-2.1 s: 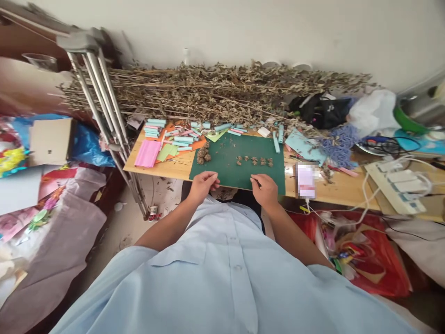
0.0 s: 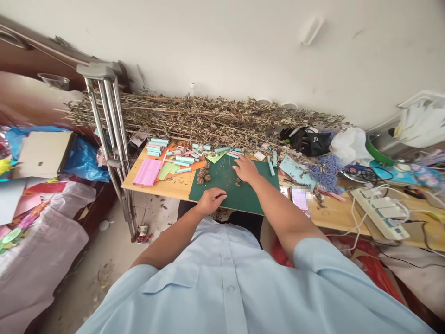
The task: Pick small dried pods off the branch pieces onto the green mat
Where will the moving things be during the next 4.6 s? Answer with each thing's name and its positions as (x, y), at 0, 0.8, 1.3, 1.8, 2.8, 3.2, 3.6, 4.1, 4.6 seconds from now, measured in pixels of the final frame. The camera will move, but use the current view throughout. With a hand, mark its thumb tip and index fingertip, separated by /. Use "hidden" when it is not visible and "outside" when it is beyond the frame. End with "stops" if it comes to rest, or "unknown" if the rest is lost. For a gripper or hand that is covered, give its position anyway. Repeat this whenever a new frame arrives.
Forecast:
light blue paper tube: (234, 154) (228, 174) (231, 189) (231, 192) stops
small dried herb clump: (238, 181) (238, 181) (238, 181) (238, 181) (238, 181) (240, 182) (239, 186) (235, 193) (233, 192)
left hand: (226, 195)/(228, 195) (224, 187)/(221, 179) (231, 190)/(233, 189) (233, 194)/(234, 191) stops
right hand: (234, 166)/(233, 161) (233, 184)/(228, 181) (232, 196)/(233, 186) (231, 194)/(229, 184) (231, 194)/(230, 192) (240, 186)/(239, 184) (239, 186)/(239, 186) (236, 193)/(235, 189) (235, 192)/(232, 191)

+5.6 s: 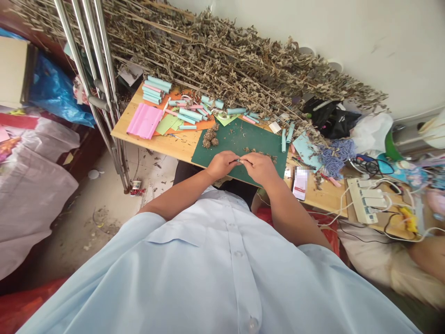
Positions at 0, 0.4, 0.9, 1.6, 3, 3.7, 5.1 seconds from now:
small dried herb clump: (239, 161) hidden hidden hidden (248, 149) stops

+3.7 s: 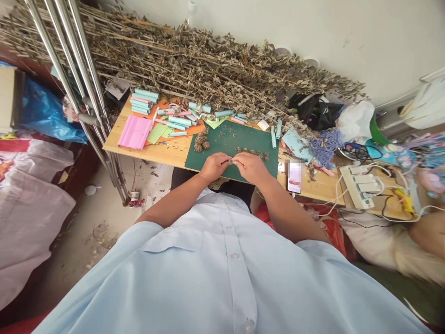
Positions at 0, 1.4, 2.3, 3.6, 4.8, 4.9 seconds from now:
small dried herb clump: (238, 149) (238, 149) (238, 149) (238, 149) (235, 159) (233, 160)
right hand: (235, 161)/(230, 163) (235, 165)/(231, 163) (234, 161)/(231, 163) (244, 153)/(241, 149) (236, 158)/(233, 158) (235, 159)/(232, 159)

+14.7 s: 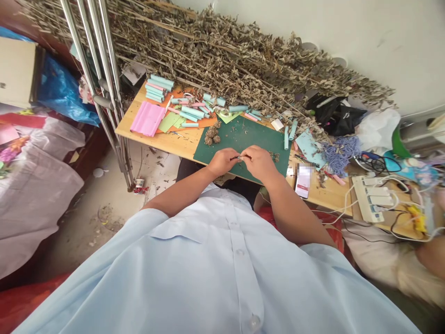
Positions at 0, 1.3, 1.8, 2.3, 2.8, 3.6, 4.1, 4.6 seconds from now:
right hand: (243, 158)/(241, 160) (242, 157)/(241, 158) (243, 159)/(241, 161) (243, 158)/(241, 157) (239, 156)/(239, 158) (242, 162)/(239, 159) (243, 167)/(241, 160) (248, 157)/(249, 149)

